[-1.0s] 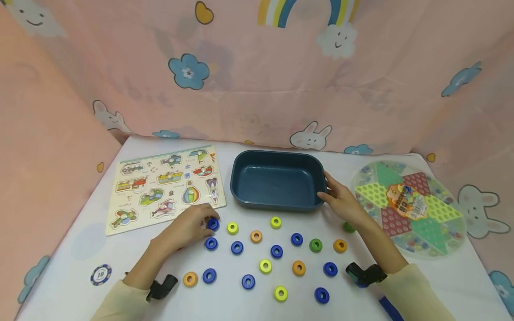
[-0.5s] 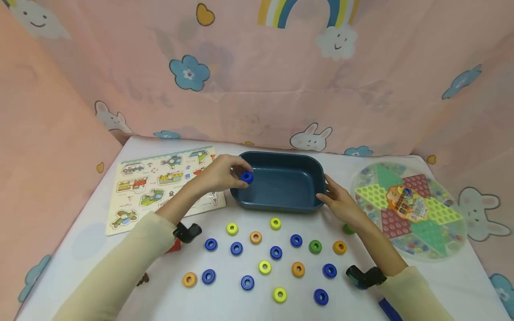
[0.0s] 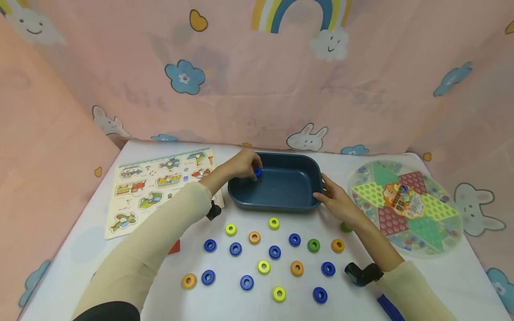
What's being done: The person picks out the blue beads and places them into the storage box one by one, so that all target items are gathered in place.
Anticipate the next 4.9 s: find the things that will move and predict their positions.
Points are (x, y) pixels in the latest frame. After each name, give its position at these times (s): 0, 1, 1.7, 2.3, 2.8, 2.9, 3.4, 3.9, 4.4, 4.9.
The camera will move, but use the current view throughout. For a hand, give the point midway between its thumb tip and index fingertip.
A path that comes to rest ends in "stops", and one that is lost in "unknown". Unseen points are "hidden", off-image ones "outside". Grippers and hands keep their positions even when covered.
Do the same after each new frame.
blue ring bead: (210, 245) (210, 245) (211, 250) (242, 181) (271, 172) (272, 176) (275, 180) stops
blue ring bead: (208, 277) (208, 277) (208, 277) (208, 277) (208, 277) (208, 277) (208, 277) (208, 277) (208, 277) (210, 261)
left hand: (260, 176) (235, 198) (214, 253) (245, 185) (274, 176) (275, 179) (279, 180) (247, 208) (216, 281) (217, 266)

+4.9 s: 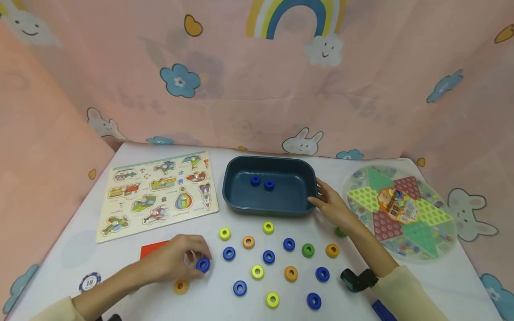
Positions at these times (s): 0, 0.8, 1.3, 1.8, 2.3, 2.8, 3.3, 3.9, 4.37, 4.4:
blue ring bead: (203, 265) (260, 185) (261, 191) stops
blue ring bead: (229, 253) (229, 253) (229, 253) (229, 253) (228, 260) (229, 245) (256, 180) (264, 183) (272, 180) (272, 180)
left hand: (210, 270) (263, 188) (264, 190) (238, 209) (231, 264) (233, 248) (258, 184) (265, 182) (265, 205) (265, 209)

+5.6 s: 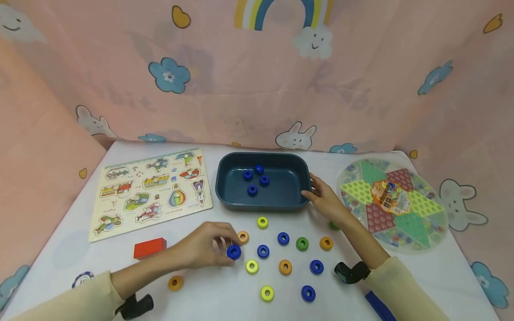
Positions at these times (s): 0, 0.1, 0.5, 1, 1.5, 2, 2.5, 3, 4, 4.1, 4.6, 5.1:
blue ring bead: (234, 252) (236, 233) (249, 172) (254, 181) stops
blue ring bead: (263, 251) (263, 251) (263, 251) (263, 251) (263, 251) (263, 251) (266, 256) (270, 190) (258, 175) stops
left hand: (240, 256) (242, 237) (252, 176) (258, 175) (257, 194) (270, 254) (271, 260) (274, 193) (263, 173) (264, 178) (286, 235) (288, 250)

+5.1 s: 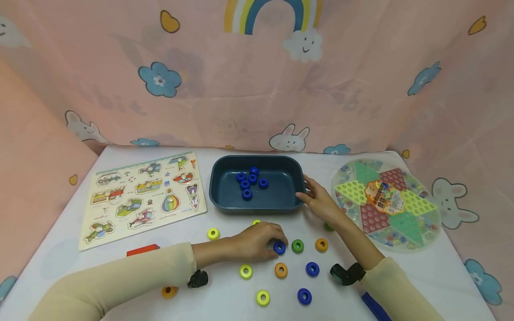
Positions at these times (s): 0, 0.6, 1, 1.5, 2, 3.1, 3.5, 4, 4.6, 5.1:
blue ring bead: (279, 247) (272, 189) (256, 182) (257, 187) stops
blue ring bead: (312, 269) (312, 269) (312, 269) (312, 269) (312, 269) (312, 269) (308, 269) (298, 234) (266, 166) (257, 169)
left hand: (284, 252) (276, 193) (261, 182) (232, 160) (215, 179) stops
right hand: (301, 183) (301, 183) (301, 183) (301, 183) (304, 182) (308, 264) (310, 274) (301, 236) (272, 167) (269, 169)

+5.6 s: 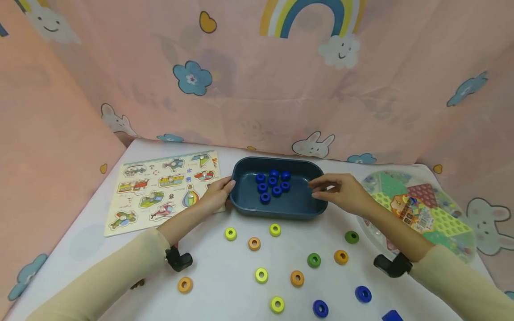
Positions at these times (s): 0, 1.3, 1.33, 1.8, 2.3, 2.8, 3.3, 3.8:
blue ring bead: (363, 294) (365, 298) (365, 297) (348, 223) (296, 174) (298, 175) stops
right hand: (313, 191) (365, 299) (365, 297) (350, 225) (298, 176) (292, 172) (319, 211) (328, 305)

